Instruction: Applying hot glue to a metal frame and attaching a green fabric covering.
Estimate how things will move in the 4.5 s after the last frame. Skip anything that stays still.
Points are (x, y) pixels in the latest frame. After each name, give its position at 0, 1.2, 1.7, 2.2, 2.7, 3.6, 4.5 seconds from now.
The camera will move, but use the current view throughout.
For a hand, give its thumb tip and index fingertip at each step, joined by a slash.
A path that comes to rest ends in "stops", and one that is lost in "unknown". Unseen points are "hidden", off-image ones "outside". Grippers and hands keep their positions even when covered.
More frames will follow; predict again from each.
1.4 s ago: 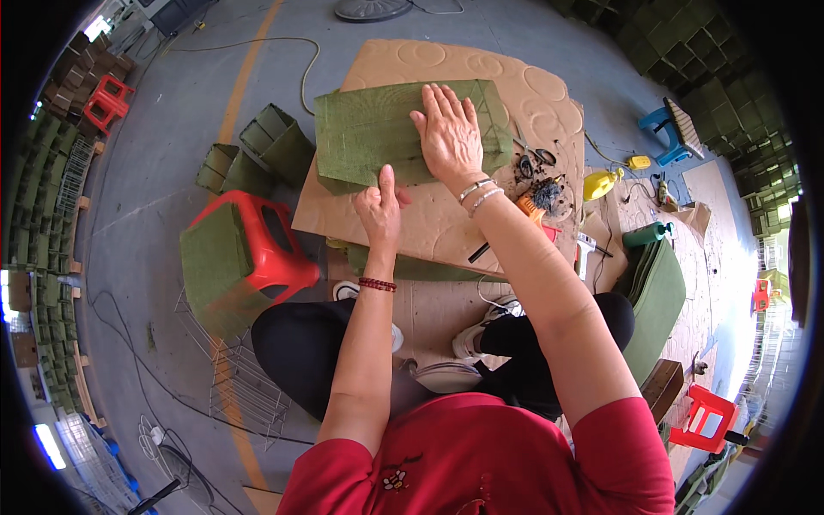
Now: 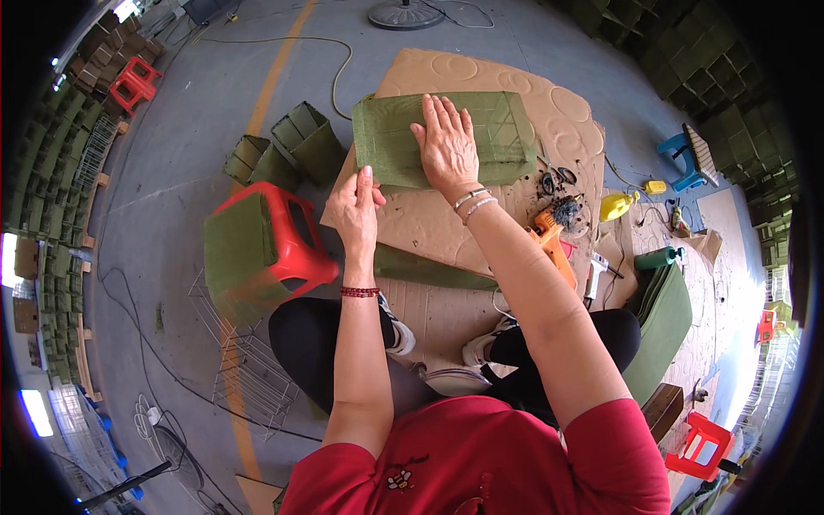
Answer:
left hand: (367, 165)/(377, 186) (363, 174)/(372, 193) (357, 173)/(370, 196) (360, 166)/(372, 185) (359, 168)/(371, 187) (359, 162)/(368, 167) (402, 155)/(395, 111)

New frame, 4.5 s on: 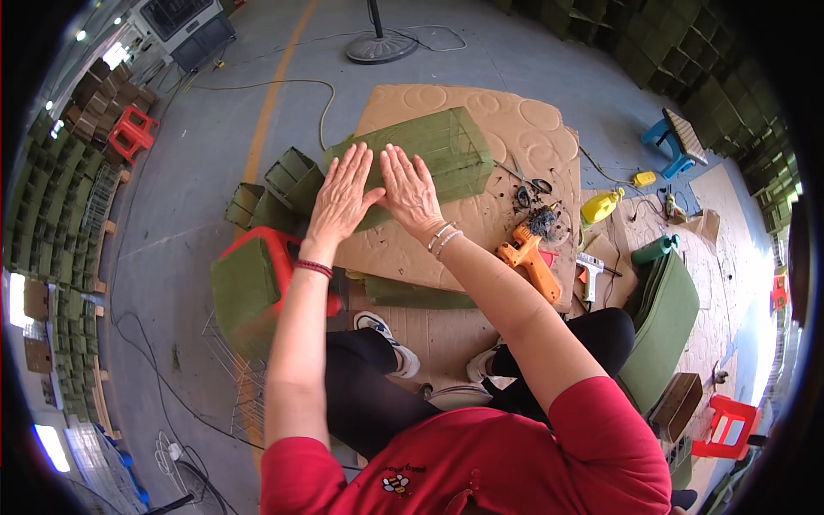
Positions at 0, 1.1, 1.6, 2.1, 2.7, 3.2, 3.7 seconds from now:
left hand: (378, 192)/(367, 153) (368, 204)/(373, 167) stops
right hand: (376, 199)/(386, 153) (425, 190)/(423, 150) (447, 176)/(445, 147) (397, 192)/(387, 166) (397, 194)/(389, 166) (426, 182)/(426, 149) (444, 175)/(445, 148)

